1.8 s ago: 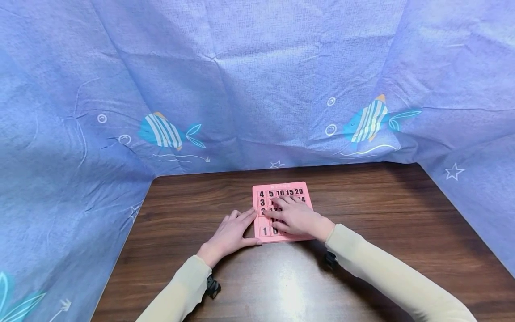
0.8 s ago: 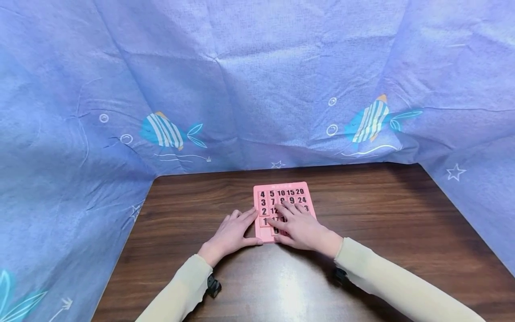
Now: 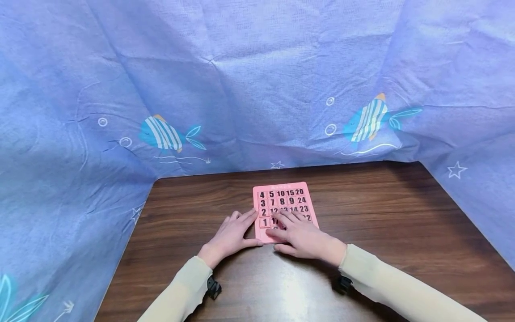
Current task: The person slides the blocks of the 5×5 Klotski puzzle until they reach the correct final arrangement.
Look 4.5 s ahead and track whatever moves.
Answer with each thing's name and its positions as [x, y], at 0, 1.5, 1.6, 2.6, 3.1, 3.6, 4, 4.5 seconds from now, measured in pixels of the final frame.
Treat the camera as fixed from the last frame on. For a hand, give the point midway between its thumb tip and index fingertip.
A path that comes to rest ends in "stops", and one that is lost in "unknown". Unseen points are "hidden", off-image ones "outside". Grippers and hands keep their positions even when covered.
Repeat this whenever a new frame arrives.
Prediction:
pink number 21 tile: hidden hidden hidden hidden [309, 228] [299, 229] stops
pink number 22 tile: [307, 217] [307, 217] [307, 217] [307, 217] [307, 217] [307, 217] [306, 216] [309, 228]
right hand: [271, 240] [291, 240] [288, 240] [297, 242] [317, 237] [309, 239] [310, 223] [312, 237]

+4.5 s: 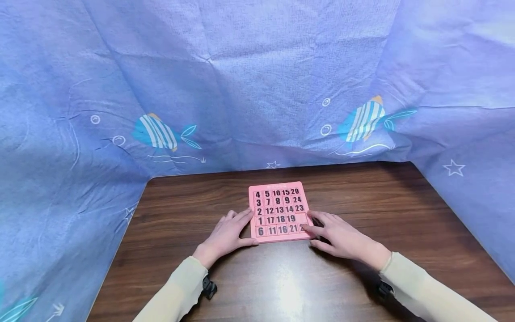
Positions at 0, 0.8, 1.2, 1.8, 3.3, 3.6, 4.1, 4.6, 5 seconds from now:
pink number 24 tile: [297, 199] [297, 199] [297, 199] [297, 211] hidden hidden hidden hidden hidden
right hand: [307, 236] [303, 221] [302, 213] [300, 218] [282, 205] [278, 205] [287, 203] [267, 203] [265, 203]

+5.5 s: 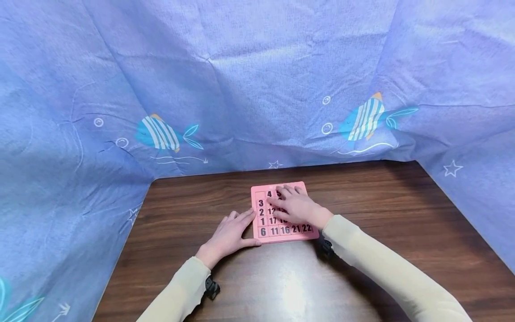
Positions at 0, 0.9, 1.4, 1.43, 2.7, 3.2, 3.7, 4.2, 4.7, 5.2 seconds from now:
pink number 6 tile: [263, 232] [263, 232] [263, 232] [263, 232] [263, 231] [263, 221] stops
pink number 11 tile: [274, 231] [274, 231] [274, 231] [274, 231] [274, 231] [274, 231] [274, 231] [268, 231] [263, 231] [263, 231]
pink number 16 tile: [286, 230] [286, 230] [286, 230] [286, 230] [286, 230] [286, 230] [286, 230] [286, 230] [284, 229] [275, 231]
right hand: [270, 208] [264, 220] [265, 213] [265, 213] [267, 235] [268, 231] [289, 237] [277, 241] [286, 237] [284, 240]

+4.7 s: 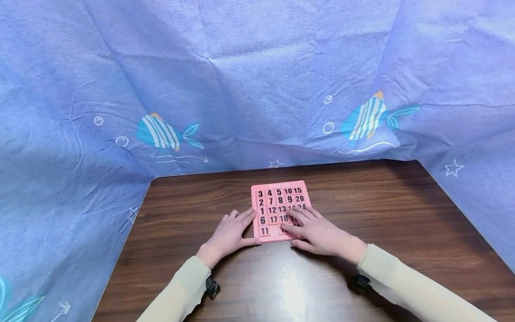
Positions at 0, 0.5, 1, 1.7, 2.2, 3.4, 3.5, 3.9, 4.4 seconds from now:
pink number 21 tile: hidden hidden [296, 228] [285, 229] stops
pink number 22 tile: hidden hidden [307, 227] [304, 227] [297, 227] stops
right hand: [287, 237] [285, 240] [304, 236] [305, 234] [308, 236] [306, 217] [306, 213] [307, 225] [302, 209]

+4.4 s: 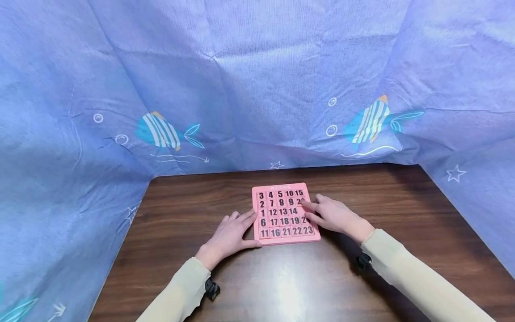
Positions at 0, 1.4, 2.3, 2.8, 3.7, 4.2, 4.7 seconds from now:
right hand: [304, 212] [304, 210] [299, 201] [284, 202] [273, 203] [277, 201] [267, 204]

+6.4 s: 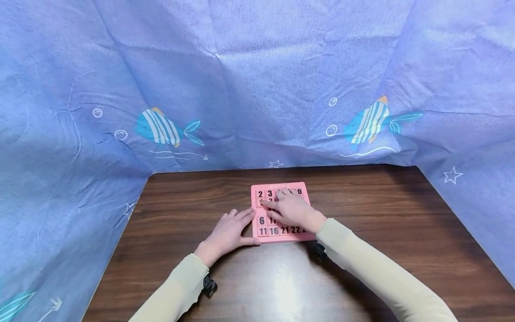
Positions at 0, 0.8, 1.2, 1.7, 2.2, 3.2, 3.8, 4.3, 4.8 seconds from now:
pink number 16 tile: [274, 231] [274, 231] [274, 231] [274, 231] [274, 231] [263, 232] stops
pink number 21 tile: [285, 230] hidden hidden hidden hidden [284, 231] [274, 231] stops
pink number 22 tile: [295, 230] [295, 230] [295, 230] [295, 230] [295, 230] [295, 230] [292, 230] [287, 231] [285, 231]
right hand: [264, 209] [265, 222] [265, 232] [267, 232] [277, 237] [291, 241] [291, 238] [294, 241] [308, 235]

